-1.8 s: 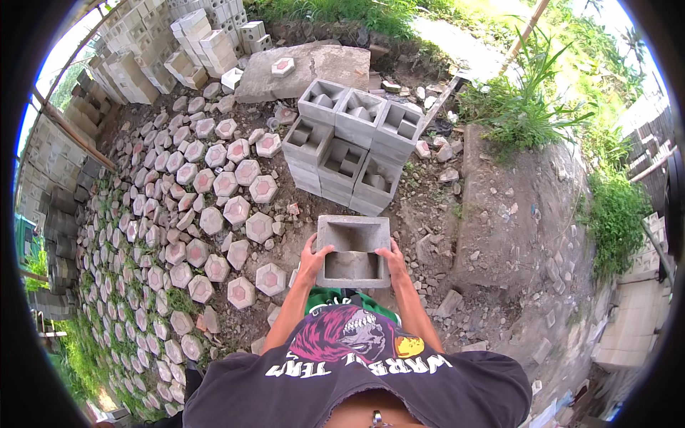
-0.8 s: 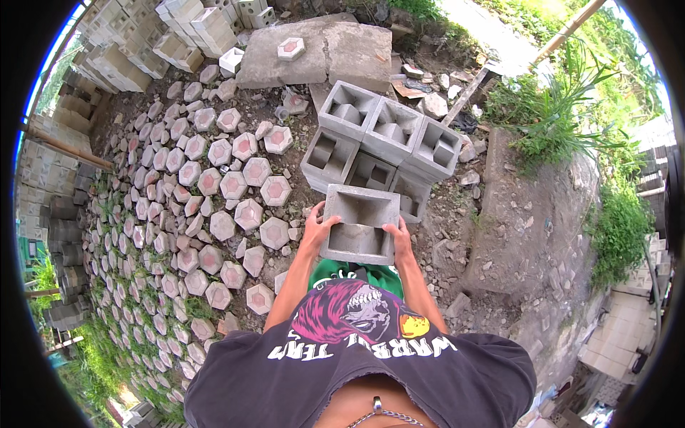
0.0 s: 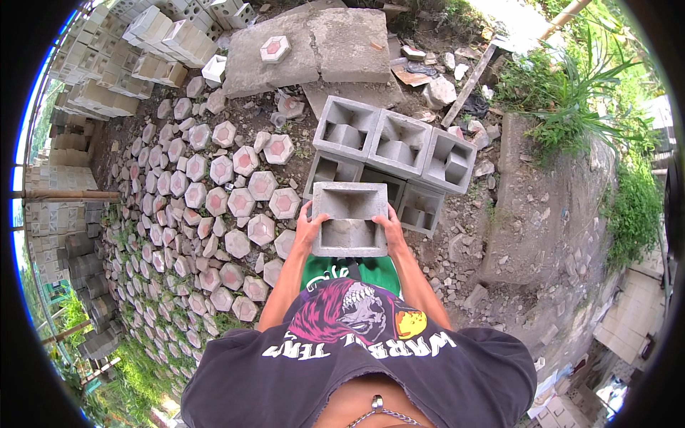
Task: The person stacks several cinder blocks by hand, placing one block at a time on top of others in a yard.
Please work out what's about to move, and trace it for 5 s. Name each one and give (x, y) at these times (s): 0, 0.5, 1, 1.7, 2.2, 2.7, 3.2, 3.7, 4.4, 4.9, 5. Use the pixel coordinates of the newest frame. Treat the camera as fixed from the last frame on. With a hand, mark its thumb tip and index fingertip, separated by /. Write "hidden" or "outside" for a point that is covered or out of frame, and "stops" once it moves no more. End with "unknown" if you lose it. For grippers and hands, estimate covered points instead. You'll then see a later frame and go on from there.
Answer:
gray cinder block with angled insert: (350, 219) (328, 198) (327, 188) (329, 187) (331, 193) (332, 191) (333, 186) stops
left hand: (329, 217)/(316, 204) (309, 205)/(305, 183) (308, 196)/(309, 174) (314, 192)/(309, 173) (302, 189)/(314, 198) (306, 190)/(319, 194) (306, 183)/(318, 189) (308, 167)/(320, 172) (321, 131)/(332, 141) (317, 131)/(326, 140) (318, 130)/(327, 139)
right hand: (375, 218)/(382, 200) (351, 207)/(363, 197) (350, 199)/(357, 191) (351, 198)/(359, 192) (363, 207)/(350, 209) (365, 205)/(355, 206) (365, 199)/(356, 206) (372, 173)/(364, 182) (375, 171)/(364, 176) unknown

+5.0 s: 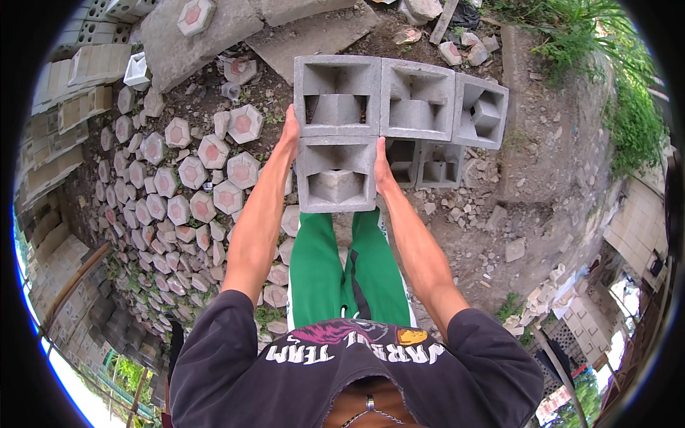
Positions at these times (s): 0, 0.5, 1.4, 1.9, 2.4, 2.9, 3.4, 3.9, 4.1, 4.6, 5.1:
left hand: (292, 105)/(306, 108) (290, 147)/(300, 144) (311, 149)/(306, 151) (315, 160)/(297, 158) (357, 196)/(339, 187) (402, 204)/(393, 206) (440, 224)/(428, 222) (469, 281)/(461, 274) (469, 299)/(464, 292) (461, 337)/(457, 331) (457, 356)/(454, 351)

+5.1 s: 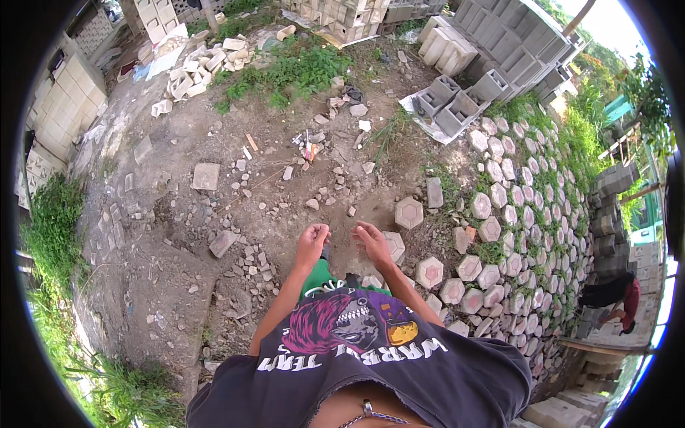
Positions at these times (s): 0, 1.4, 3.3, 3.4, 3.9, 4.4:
gray cinder block with offset rectangular openings: (456, 113) (456, 113) (451, 123) (451, 124) (458, 117) (480, 83)
left hand: (326, 227)/(328, 230) (439, 93)/(438, 97) (445, 117)/(441, 115) (445, 118)/(440, 115) (449, 109)/(446, 107) (471, 71)/(467, 69)
right hand: (360, 229)/(357, 223) (453, 106)/(450, 110) (462, 122)/(462, 130) (462, 122)/(461, 130) (470, 117)/(468, 125) (492, 85)/(491, 94)

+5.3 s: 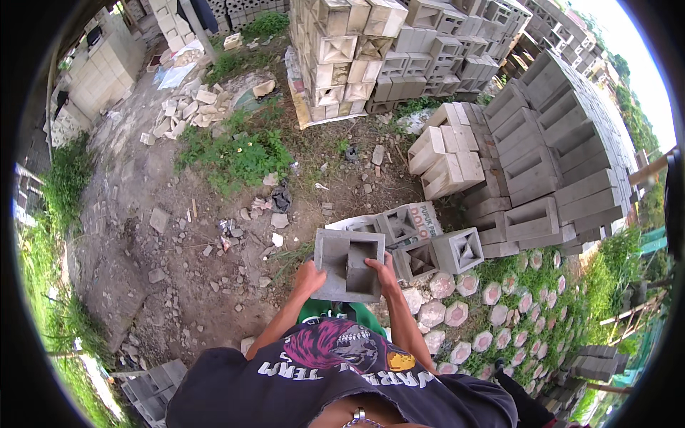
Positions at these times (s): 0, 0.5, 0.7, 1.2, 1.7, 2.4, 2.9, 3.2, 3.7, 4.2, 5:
gray cinder block with offset rectangular openings: (349, 264) (279, 276) (258, 280) (224, 299) (189, 296) (162, 309) (158, 348) (154, 359) (147, 368) (148, 383) (162, 396)
left hand: (323, 272)/(313, 271) (272, 294)/(267, 297) (256, 301)/(252, 306) (232, 322)/(231, 325) (200, 317)/(201, 322) (173, 327)/(175, 330) (168, 361)/(171, 364) (166, 370)/(170, 374) (157, 378)/(162, 382) (158, 392)/(162, 397) (170, 403)/(173, 406)
right hand: (367, 261)/(378, 251) (287, 261)/(296, 243) (263, 264)/(269, 247) (222, 281)/(224, 264) (182, 282)/(184, 271) (155, 297)/(156, 286) (149, 338)/(149, 328) (145, 352)/(146, 345) (139, 362)/(139, 357) (139, 379)/(140, 371) (154, 392)/(154, 385)

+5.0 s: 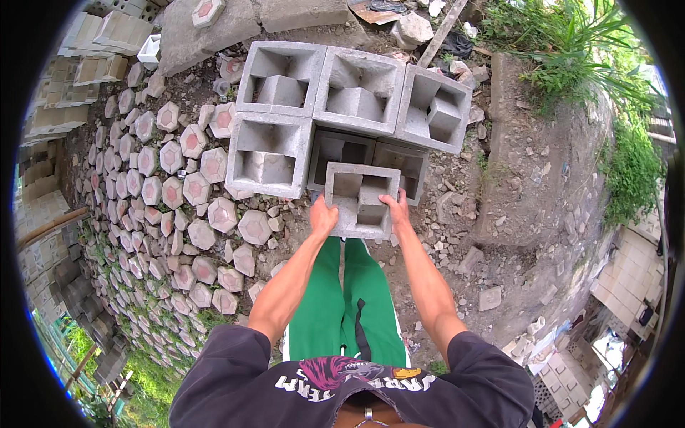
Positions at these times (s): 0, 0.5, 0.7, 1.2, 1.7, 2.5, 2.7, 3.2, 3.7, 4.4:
gray cinder block with offset rectangular openings: (361, 200) (364, 169) (365, 167) (361, 166) (357, 165) (346, 162) stops
left hand: (333, 209)/(325, 190) (337, 181)/(331, 169) (338, 177)/(329, 168) (308, 210)/(326, 208) (303, 190)/(330, 182) (326, 183)/(320, 173) (321, 185)/(316, 176) (329, 185)/(320, 175) (311, 202)/(321, 198) (408, 236)/(403, 234)
right hand: (381, 198)/(392, 188) (385, 175)/(394, 167) (385, 175)/(393, 166) (388, 173)/(393, 167) (386, 169)/(391, 165) (383, 171)/(379, 170) (387, 202)/(372, 204) (377, 189)/(363, 180) (371, 204)/(362, 211) (445, 253)/(436, 242)

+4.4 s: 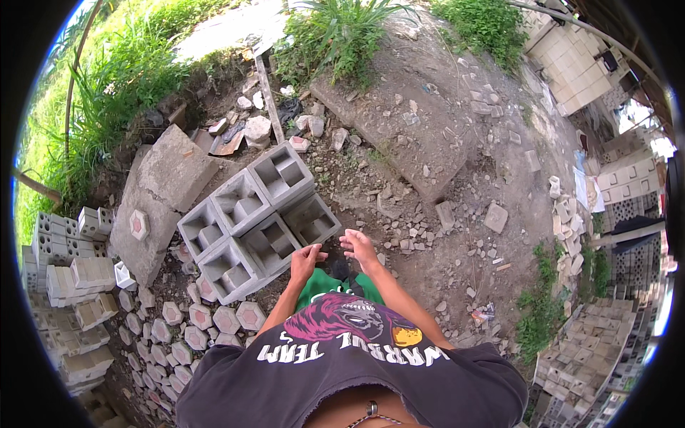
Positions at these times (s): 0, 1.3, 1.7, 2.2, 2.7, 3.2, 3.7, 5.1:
left hand: (318, 246)/(321, 248) (457, 333)/(457, 330) (469, 366)/(466, 363) (501, 377)/(499, 377) (499, 396)/(496, 396) (505, 424)/(502, 422) outside (475, 413)/(474, 410)
right hand: (348, 232)/(345, 232) (457, 350)/(457, 345) (457, 379)/(455, 376) (490, 390)/(486, 390) (487, 405)/(482, 405) outside outside (461, 419)/(455, 420)

